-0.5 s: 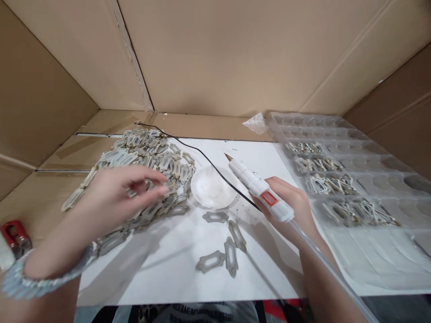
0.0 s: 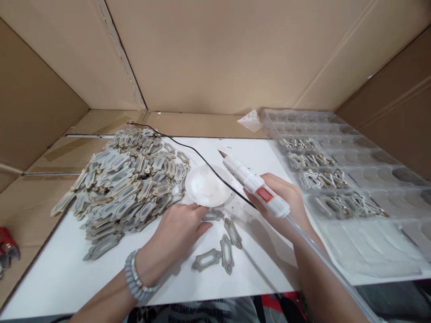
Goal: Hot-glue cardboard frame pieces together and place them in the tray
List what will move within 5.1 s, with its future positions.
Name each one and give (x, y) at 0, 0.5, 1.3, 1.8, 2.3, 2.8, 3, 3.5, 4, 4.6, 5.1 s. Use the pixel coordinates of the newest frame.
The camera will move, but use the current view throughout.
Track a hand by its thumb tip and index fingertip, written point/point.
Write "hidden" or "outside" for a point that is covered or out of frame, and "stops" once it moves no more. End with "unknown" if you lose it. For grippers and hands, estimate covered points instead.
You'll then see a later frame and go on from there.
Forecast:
white hot glue gun: (255, 185) (267, 179) (265, 166) (271, 172) (249, 209) (244, 209) (244, 209) (244, 210) (246, 208) (260, 196) (252, 206)
grey cardboard frame piece: (212, 215) (220, 207) (233, 195) (223, 187) (190, 167) (192, 168) (191, 169) (191, 169) (191, 168) (193, 177) (186, 170)
left hand: (206, 223)/(208, 217) (218, 212)/(226, 202) (233, 202)/(229, 187) (223, 190)/(218, 184) (194, 170)/(188, 165) (193, 172)/(187, 167) (193, 173)/(187, 168) (193, 173)/(187, 168) (192, 173)/(187, 168) (198, 178)/(188, 174) (190, 170)/(178, 171)
right hand: (249, 188)/(256, 200) (248, 185)/(257, 194) (240, 187)/(244, 188) (242, 188)/(239, 188) (233, 205)/(234, 214) (236, 205)/(235, 213) (237, 205)/(236, 214) (238, 206)/(238, 217) (237, 204)/(242, 217) (237, 196)/(242, 205) (235, 202)/(241, 215)

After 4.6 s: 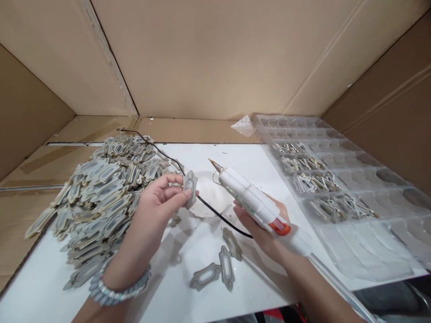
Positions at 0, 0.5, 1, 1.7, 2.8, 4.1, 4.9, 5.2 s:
white hot glue gun: (259, 205) (252, 217) (235, 230) (235, 229) (236, 229) (244, 207) (252, 206) (272, 193)
grey cardboard frame piece: (190, 188) (182, 182) (176, 181) (176, 181) (176, 182) hidden hidden hidden
grey cardboard frame piece: (205, 276) (205, 276) (205, 276) (205, 276) (205, 276) (205, 276) (200, 243) (222, 216)
left hand: (194, 189)/(184, 185) (186, 181)/(173, 182) (182, 179)/(168, 182) (178, 184)/(169, 185) (176, 183)/(166, 184) (97, 166)/(105, 168) (198, 247)/(204, 240) (220, 217)/(223, 211)
right hand: (236, 207)/(242, 216) (234, 213)/(241, 227) (234, 226)/(230, 236) (236, 227)/(234, 237) (232, 224)/(236, 237) (240, 207)/(237, 213) (240, 208)/(243, 215) (237, 209)/(242, 212)

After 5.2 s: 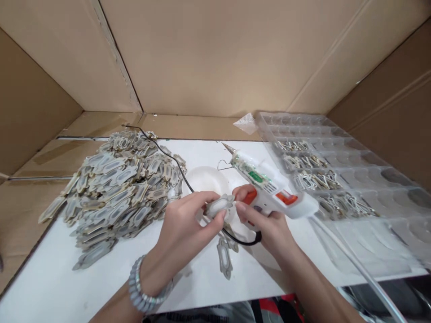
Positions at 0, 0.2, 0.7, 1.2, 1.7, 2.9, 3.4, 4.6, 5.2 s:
white hot glue gun: (268, 187) (265, 181) (262, 180) (238, 219) (231, 220) (231, 221) (234, 219) (241, 218) (230, 229)
grey cardboard frame piece: (219, 207) (220, 208) (222, 208) (178, 185) (175, 187) (175, 186) (173, 186) (168, 188) (164, 187)
left hand: (218, 209)/(220, 203) (220, 211)/(223, 206) (225, 208)/(226, 199) (178, 187)/(173, 175) (177, 188)/(171, 175) (175, 189)/(170, 177) (174, 189)/(169, 177) (170, 185)/(163, 166) (164, 185)/(154, 176)
right hand: (233, 201)/(239, 205) (230, 200)/(239, 202) (230, 199)/(237, 202) (226, 218)/(231, 227) (227, 221)/(228, 232) (227, 222)/(231, 234) (222, 217)/(230, 233) (223, 216)/(238, 229) (227, 227)/(233, 238)

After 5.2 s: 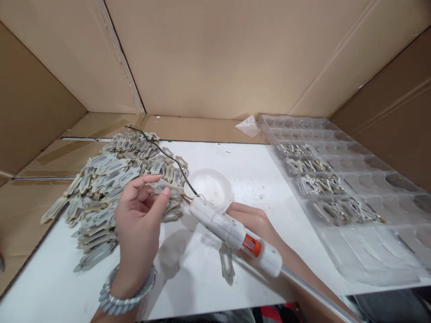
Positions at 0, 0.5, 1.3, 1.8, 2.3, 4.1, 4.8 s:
white hot glue gun: (233, 233) (229, 232) (228, 233) (228, 233) (228, 234) (244, 207) (246, 206)
grey cardboard frame piece: (167, 189) (166, 190) (166, 191) (166, 191) (165, 190) (144, 192) (144, 192)
left hand: (167, 187)/(158, 178) (167, 188)/(158, 179) (166, 190)/(157, 183) (167, 188)/(156, 182) (165, 188)/(153, 181) (142, 198)/(136, 181) (193, 260)/(204, 249)
right hand: (231, 231)/(237, 242) (223, 231)/(230, 243) (221, 229)/(231, 241) (221, 229)/(232, 242) (221, 231)/(233, 243) (232, 211)/(247, 221) (235, 209)/(249, 221)

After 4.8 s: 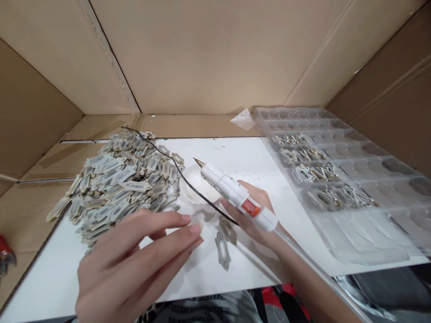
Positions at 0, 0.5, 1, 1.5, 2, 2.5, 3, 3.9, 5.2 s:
white hot glue gun: (237, 196) (236, 196) (235, 195) (236, 193) (237, 193) (238, 192) (253, 177) (238, 216) (232, 220)
grey cardboard frame piece: (223, 250) (223, 250) (223, 250) (223, 250) (224, 252) (223, 257) (218, 212) (173, 177) (174, 178)
left hand: (182, 244)/(191, 234) (188, 239)/(190, 246) (195, 240)/(210, 239) (196, 224)/(187, 242) (213, 253)/(231, 251) (219, 258)/(219, 256) (222, 218)/(212, 219) (173, 179)/(156, 171) (173, 183)/(157, 176)
right hand: (226, 199)/(239, 209) (225, 199)/(238, 209) (225, 200)/(238, 208) (225, 197)/(239, 207) (226, 199)/(240, 208) (225, 196)/(240, 206) (223, 201)/(235, 205) (227, 208)/(223, 219) (226, 210)/(224, 221)

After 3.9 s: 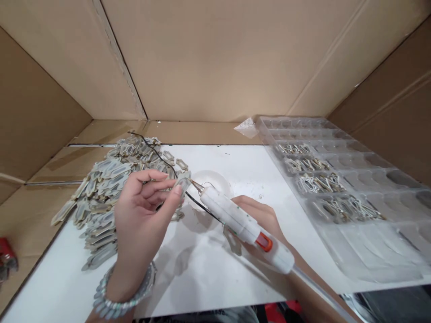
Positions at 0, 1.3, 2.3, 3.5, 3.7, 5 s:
white hot glue gun: (244, 226) (238, 230) (240, 229) (262, 197) (261, 200) (231, 231)
grey cardboard frame piece: (181, 185) (181, 185) (179, 186) (205, 209) (196, 203) (167, 192)
left hand: (182, 186)/(164, 178) (180, 190)/(166, 183) (178, 190)/(167, 183) (207, 205)/(200, 182) (197, 200)/(191, 187) (170, 191)/(158, 184)
right hand: (233, 217)/(229, 228) (231, 219)/(230, 231) (234, 223)/(239, 234) (233, 201)/(246, 212) (231, 204)/(248, 216) (229, 232)/(233, 239)

